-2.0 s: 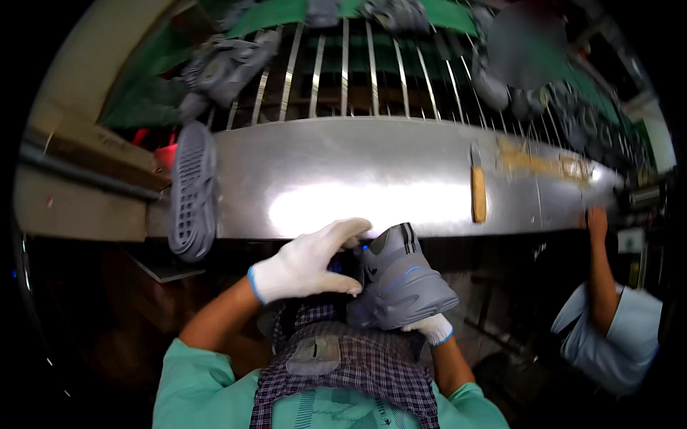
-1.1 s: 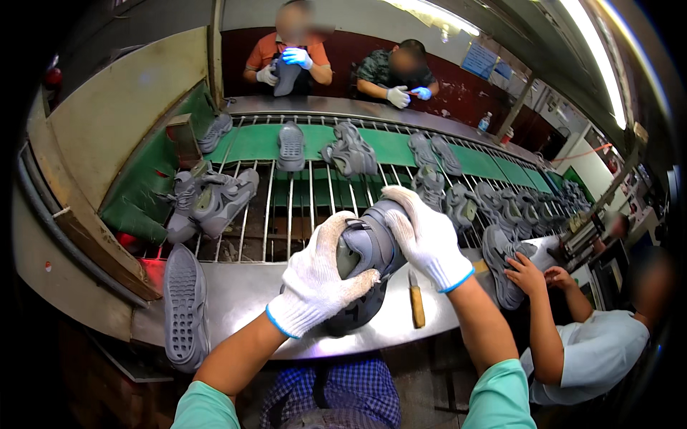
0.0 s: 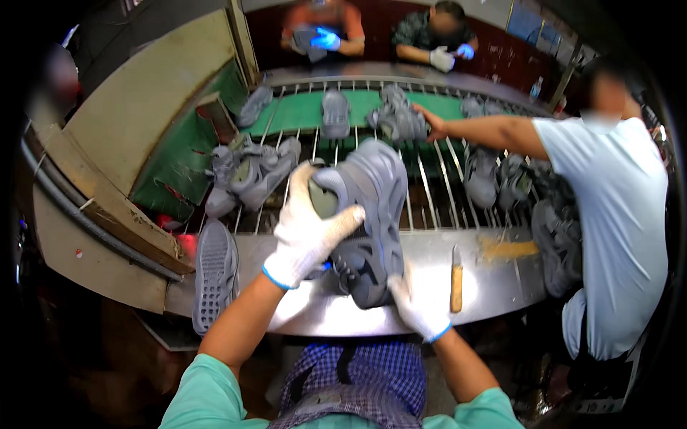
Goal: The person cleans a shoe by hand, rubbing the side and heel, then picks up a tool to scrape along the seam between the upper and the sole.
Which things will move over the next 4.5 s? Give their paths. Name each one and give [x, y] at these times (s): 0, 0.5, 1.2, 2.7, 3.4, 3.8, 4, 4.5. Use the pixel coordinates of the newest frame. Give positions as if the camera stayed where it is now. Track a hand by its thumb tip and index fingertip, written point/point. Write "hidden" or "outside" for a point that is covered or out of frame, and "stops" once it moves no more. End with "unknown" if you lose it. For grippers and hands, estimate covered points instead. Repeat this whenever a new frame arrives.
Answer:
grey sneaker with sole: [365, 223] [447, 307] [420, 332] [349, 290] [352, 293] [347, 306] [350, 308] [326, 295]
wooden-handled knife: [456, 281] hidden hidden [456, 279] [385, 285] [394, 297] [378, 293] [389, 307]
left hand: [357, 215]/[313, 167] [443, 369]/[452, 325] [422, 393]/[443, 380] [343, 308]/[336, 252] [346, 304]/[344, 252] [348, 301]/[353, 262] [350, 299]/[354, 263] [362, 308]/[367, 244]
right hand: [388, 280]/[398, 251] [494, 312]/[508, 275] [472, 352]/[484, 320] [459, 301]/[462, 284] [393, 299]/[393, 279] [405, 316]/[399, 287] [395, 311]/[386, 285] [391, 320]/[397, 294]

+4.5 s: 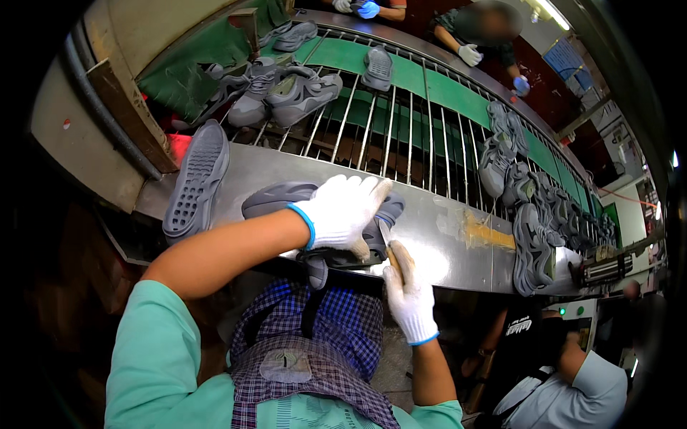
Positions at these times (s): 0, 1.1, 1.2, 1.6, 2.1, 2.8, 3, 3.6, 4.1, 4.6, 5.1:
grey sneaker with sole: [327, 225] [344, 231] [330, 227] [316, 246] [303, 309] [306, 306] [305, 304] [311, 305] [345, 268] [452, 117] [452, 117]
wooden-handled knife: [391, 252] [411, 219] [431, 224] [464, 229] stops
grey laced sneaker upper: [304, 97] [304, 97] [304, 97] [304, 97] [304, 97] [304, 97] [304, 97] [304, 97] [304, 97] [304, 97] [348, 91]
left hand: [361, 248]/[384, 183] [343, 237]/[353, 193] [294, 213]/[284, 174] [266, 175]/[270, 175] [323, 199]/[324, 214] [323, 198]/[323, 211] [314, 197]/[318, 211] [318, 199]/[319, 211] [329, 176]/[328, 176] [300, 137]/[283, 125] [315, 107]/[302, 100]
right hand: [387, 268]/[398, 242] [398, 229]/[416, 214] [421, 235]/[437, 218] [368, 247]/[373, 242] [326, 309]/[327, 290] [323, 263]/[348, 284] [334, 250]/[341, 281] [319, 217]/[331, 245] [380, 294]/[363, 272] [378, 233]/[386, 220] [373, 232]/[381, 219]

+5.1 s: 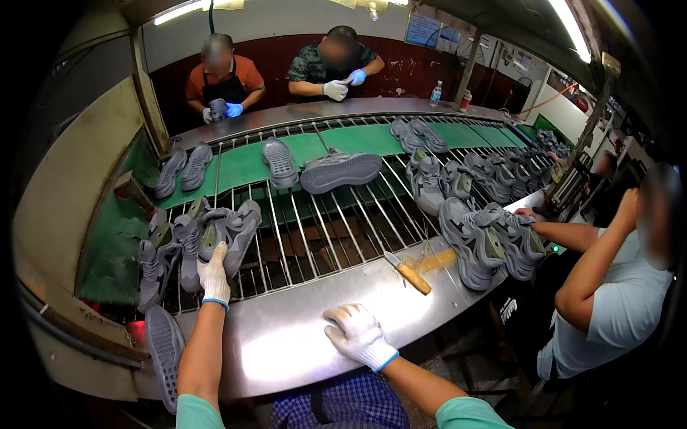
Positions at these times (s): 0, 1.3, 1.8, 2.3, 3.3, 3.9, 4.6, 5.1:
grey rubber sole: [166, 354] [264, 393] [327, 387] [330, 402] [353, 384] [354, 391] [350, 389] [305, 419]
grey laced sneaker upper: [232, 236] [375, 376] [373, 408] [365, 409] [388, 393] [387, 399] [384, 398] [336, 417]
left hand: [223, 246]/[211, 242] [257, 340]/[256, 321] [322, 375]/[331, 350] [324, 382]/[339, 362] [345, 397]/[346, 361] [353, 403]/[351, 369] [332, 403]/[335, 381] [313, 384]/[326, 347]
right hand: [330, 329]/[330, 314] [395, 366]/[368, 367] [381, 379]/[347, 383] [388, 391]/[359, 394] [405, 378]/[372, 379] [405, 391]/[381, 386] [400, 389]/[373, 386] [365, 390]/[343, 389]

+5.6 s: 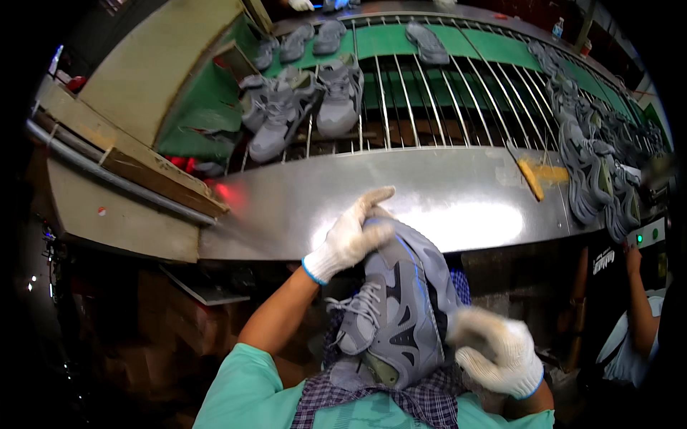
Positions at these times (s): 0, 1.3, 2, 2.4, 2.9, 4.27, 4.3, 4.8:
grey rubber sole: [438, 279] [445, 304] [444, 294] [462, 311] [457, 338] [461, 339] [463, 350] [469, 336]
grey laced sneaker upper: [395, 309] [398, 308] [393, 303] [403, 315] [399, 317] [416, 292] [424, 297] [450, 277]
left hand: [393, 225]/[390, 194] [391, 225]/[398, 207] [358, 189]/[382, 192] [369, 184]/[384, 155] [411, 211]/[418, 177] [407, 259]/[411, 250] [418, 257]/[423, 248] [448, 348]/[442, 313]
right hand: [452, 355]/[455, 302] [434, 284]/[438, 235] [445, 295]/[427, 263] [407, 223]/[403, 183] [405, 281]/[430, 195] [492, 354]/[481, 335] [488, 366]/[476, 336] [455, 349]/[474, 306]

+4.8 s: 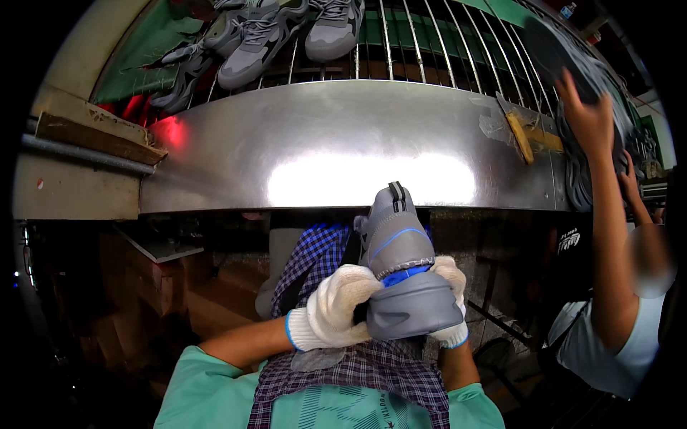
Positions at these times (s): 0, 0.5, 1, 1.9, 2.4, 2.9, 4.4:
grey rubber sole: [413, 308] [421, 291] [441, 249] [438, 40] [363, 42] [347, 57] [406, 150]
grey laced sneaker upper: [395, 238] [394, 243] [385, 227] [374, 71] [314, 63] [300, 66] [363, 174]
left hand: [388, 320]/[380, 284] [390, 319]/[374, 269] [356, 276]/[362, 156] [379, 112]/[336, 20] [312, 47]/[263, 11] [295, 48]/[242, 16] [405, 260]/[429, 259]
right hand: [399, 317]/[423, 272] [400, 326]/[421, 263] [393, 253]/[399, 199] [395, 3]/outside [345, 54]/[367, 28] [353, 98]/[365, 67] [440, 208]/[458, 178]

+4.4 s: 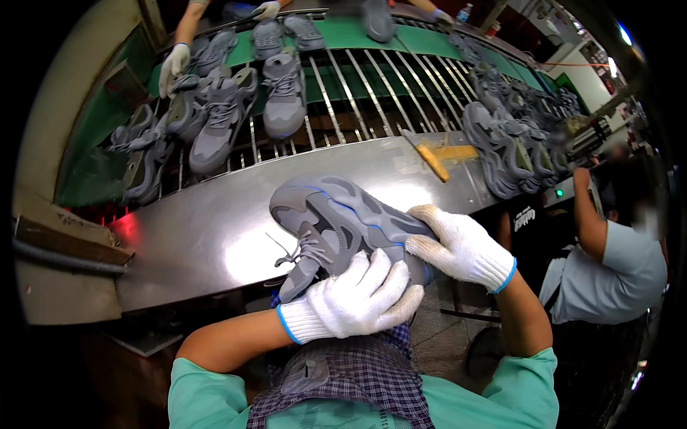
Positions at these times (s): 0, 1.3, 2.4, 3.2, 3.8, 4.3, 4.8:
wooden-handled knife: [428, 158] [428, 158] [419, 155] [341, 242] [416, 176] [295, 239] [315, 256]
grey rubber sole: [365, 206] [291, 163] [309, 189] [309, 186] [302, 189] [297, 187] [287, 200]
grey laced sneaker upper: [335, 238] [277, 202] [306, 227] [294, 233] [297, 231] [281, 234] [276, 242]
left hand: [394, 297]/[415, 288] [352, 254]/[364, 234] [311, 224]/[294, 165] [314, 245]/[293, 165] [295, 248]/[279, 169] [288, 251]/[277, 171] [286, 256]/[269, 203]
right hand: [408, 244]/[414, 214] [294, 170]/[299, 152] [417, 168]/[422, 148] [341, 235]/[327, 246] [378, 191]/[362, 200] [300, 240]/[285, 249] [320, 260]/[319, 255]

